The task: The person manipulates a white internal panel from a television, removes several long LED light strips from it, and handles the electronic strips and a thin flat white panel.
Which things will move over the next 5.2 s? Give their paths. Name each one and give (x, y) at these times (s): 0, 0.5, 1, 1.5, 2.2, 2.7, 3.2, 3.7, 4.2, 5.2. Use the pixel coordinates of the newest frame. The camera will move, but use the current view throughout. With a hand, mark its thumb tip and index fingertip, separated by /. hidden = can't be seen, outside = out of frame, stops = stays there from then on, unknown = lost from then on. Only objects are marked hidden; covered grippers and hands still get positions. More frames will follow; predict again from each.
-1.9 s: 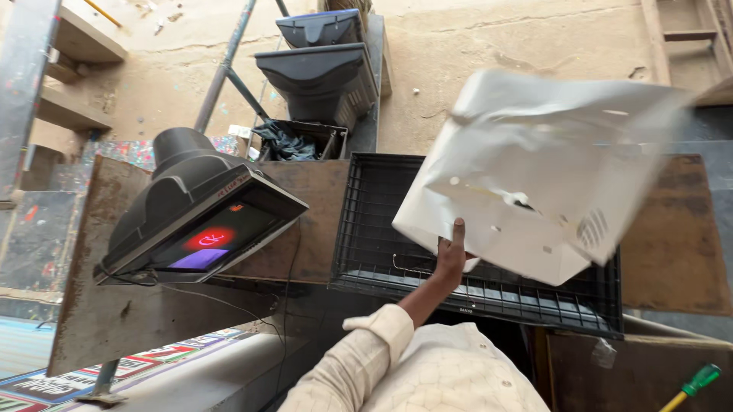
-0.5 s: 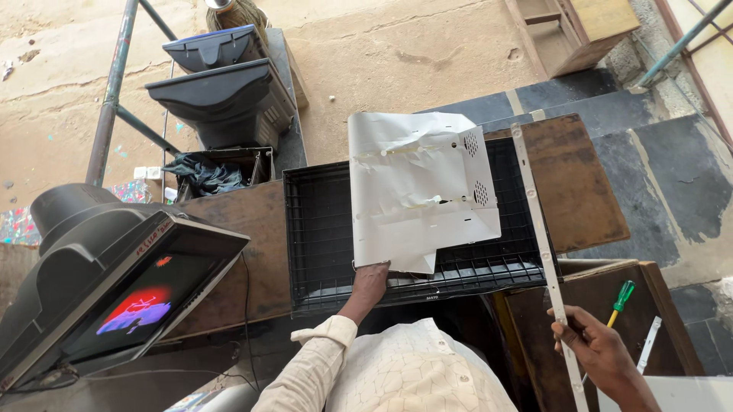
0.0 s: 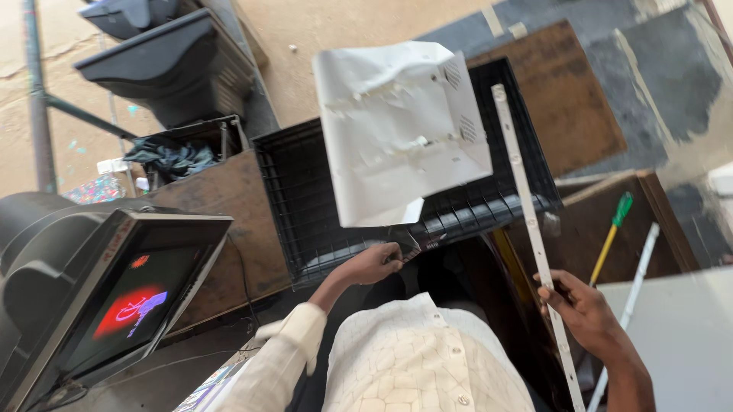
long white LED strip: (538, 252) (508, 275) (631, 332) (621, 354) (684, 282) (679, 358) (709, 404) (697, 398) outside (713, 393)
red and white connector wire: (410, 245) (544, 253) (693, 341) (688, 358) outside outside outside outside outside outside
left hand: (399, 264)/(397, 260) (518, 273)/(524, 274) (656, 354)/(630, 371) (640, 374)/(606, 382) (693, 301)/(685, 305) (707, 372)/(658, 382) (704, 409)/outside (721, 411)/outside outside outside
right hand: (540, 292)/(535, 281) (529, 334)/(519, 316) (687, 326)/(692, 310) (703, 329)/(706, 323) outside outside outside outside outside outside

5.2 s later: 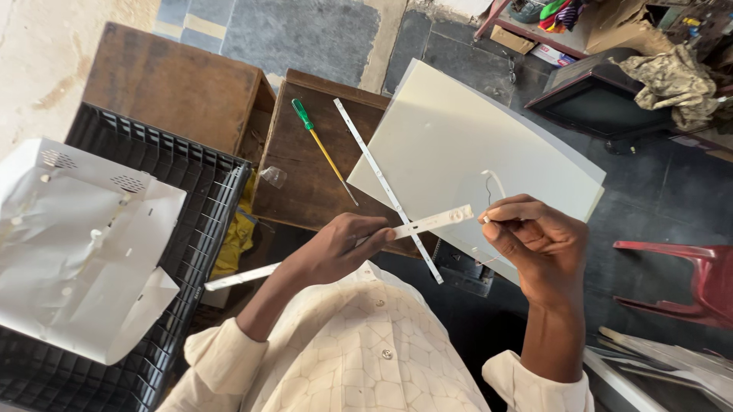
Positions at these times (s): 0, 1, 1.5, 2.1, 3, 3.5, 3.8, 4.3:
long white LED strip: (349, 245) (333, 255) (298, 263) (292, 269) (277, 270) (309, 254) (309, 244) (337, 238)
long white LED strip: (388, 191) (388, 191) (388, 191) (388, 191) (374, 207) (484, 208) (507, 245) (450, 122)
red and white connector wire: (490, 204) (465, 228) (446, 256) (401, 214) (346, 200) (375, 218) (363, 178) (373, 181)
left hand: (393, 233)/(380, 251) (391, 237)/(392, 254) (400, 259)/(407, 255) (369, 249)/(370, 250) (346, 251)/(349, 237) (366, 266)/(367, 242) (379, 261)/(371, 231) (374, 223)/(382, 215)
right hand: (487, 228)/(491, 214) (473, 224)/(470, 212) (432, 260)/(431, 249) (433, 194)/(433, 183) (435, 296)/(437, 292) (590, 256)/(590, 253) (644, 242)/(634, 238) (438, 130)/(401, 117)

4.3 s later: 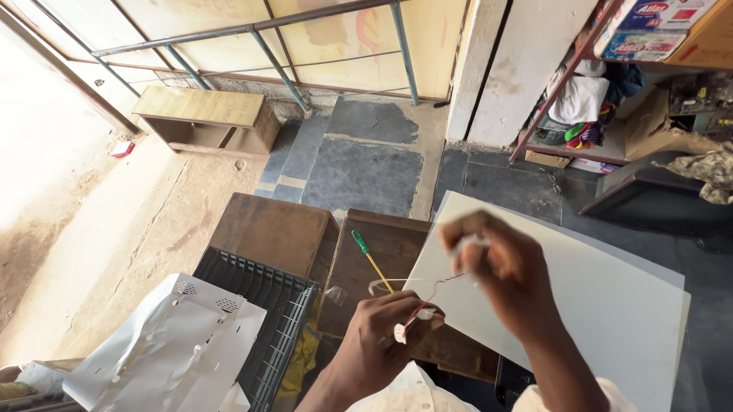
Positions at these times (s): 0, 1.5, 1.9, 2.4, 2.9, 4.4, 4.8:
long white LED strip: (400, 333) (378, 318) (379, 321) (376, 320) (415, 237) (424, 314) (428, 315)
long white LED strip: (470, 250) (378, 338) (425, 296) (425, 296) (417, 229) (450, 304) (448, 308)
red and white connector wire: (424, 288) (477, 331) (466, 317) (472, 317) (463, 244) (404, 252) (405, 261)
left hand: (428, 322)/(433, 317) (439, 323)/(440, 293) (440, 322)/(443, 293) (442, 324)/(439, 308) (438, 240)/(431, 238) (396, 234)/(403, 223) (401, 249)/(407, 243)
right hand: (458, 255)/(441, 247) (463, 285)/(460, 281) (462, 289)/(460, 285) (460, 293)/(452, 284) (453, 311)/(427, 257) (462, 334)/(451, 329) (466, 345)/(455, 344)

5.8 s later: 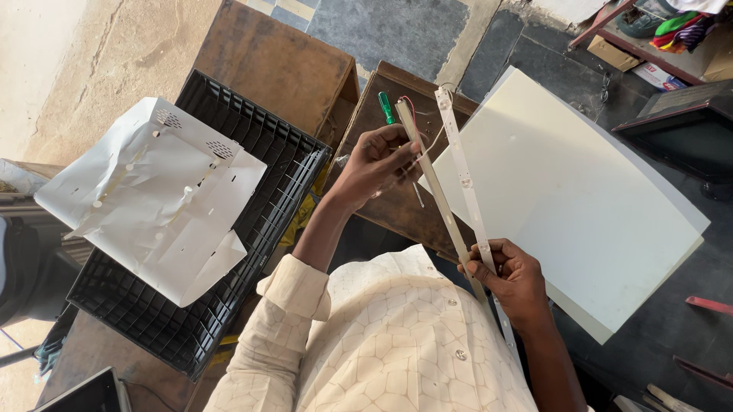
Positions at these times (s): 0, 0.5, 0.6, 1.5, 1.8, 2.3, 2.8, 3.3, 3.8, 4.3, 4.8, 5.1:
long white LED strip: (452, 229) (447, 230) (449, 227) (417, 195) (428, 202) (447, 209) (436, 204) (459, 220) (430, 154) (453, 169) (478, 156) (493, 160)
long white LED strip: (480, 231) (473, 227) (476, 228) (426, 191) (437, 197) (453, 209) (443, 204) (466, 221) (438, 156) (469, 172) (487, 159) (505, 163)
red and white connector wire: (428, 143) (416, 139) (424, 135) (371, 119) (373, 120) (421, 103) (429, 97) (472, 108) outside outside (556, 44) (535, 40)
left hand: (415, 146)/(420, 150) (388, 133)/(400, 135) (381, 146)/(385, 146) (420, 190)/(444, 197) (432, 192)/(452, 207) (432, 184)/(460, 217) (432, 193)/(453, 219) (465, 190)/(467, 199) (436, 72)/(448, 90) (477, 81)/(482, 98) (503, 83)/(505, 110) (532, 101)/(539, 123)
right hand: (469, 262)/(471, 250) (466, 255)/(469, 246) (464, 250)/(468, 240) (441, 231)/(445, 204) (445, 239)/(449, 213) (456, 250)/(461, 228) (432, 241)/(444, 225) (446, 250)/(475, 223) (407, 284)/(417, 265) (429, 291)/(431, 274) (426, 285)/(458, 264) (435, 288)/(452, 266)

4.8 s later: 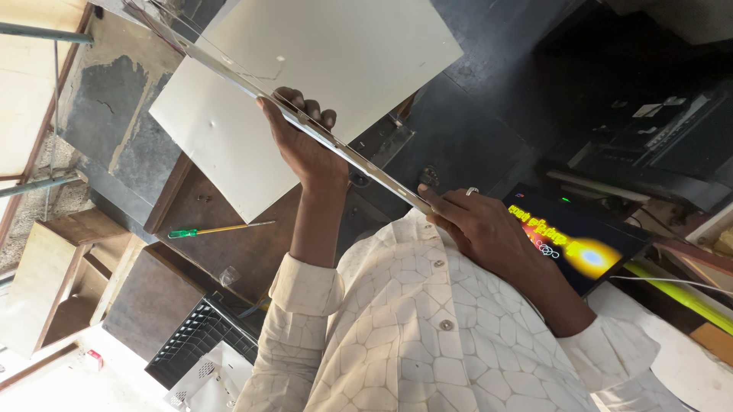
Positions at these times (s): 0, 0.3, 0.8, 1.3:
long white LED strip: (315, 135) (324, 123) (362, 112) (366, 111)
long white LED strip: (321, 128) (331, 113) (371, 102) (374, 102)
red and white connector wire: (229, 57) (221, 73) (265, 54) (280, 54)
left hand: (260, 99)/(289, 99) (274, 82)/(302, 77) (302, 57)/(317, 20) (314, 57)/(320, 24)
right hand: (430, 223)/(419, 185) (443, 214)/(433, 187) (481, 197)/(454, 192) (509, 201)/(476, 197)

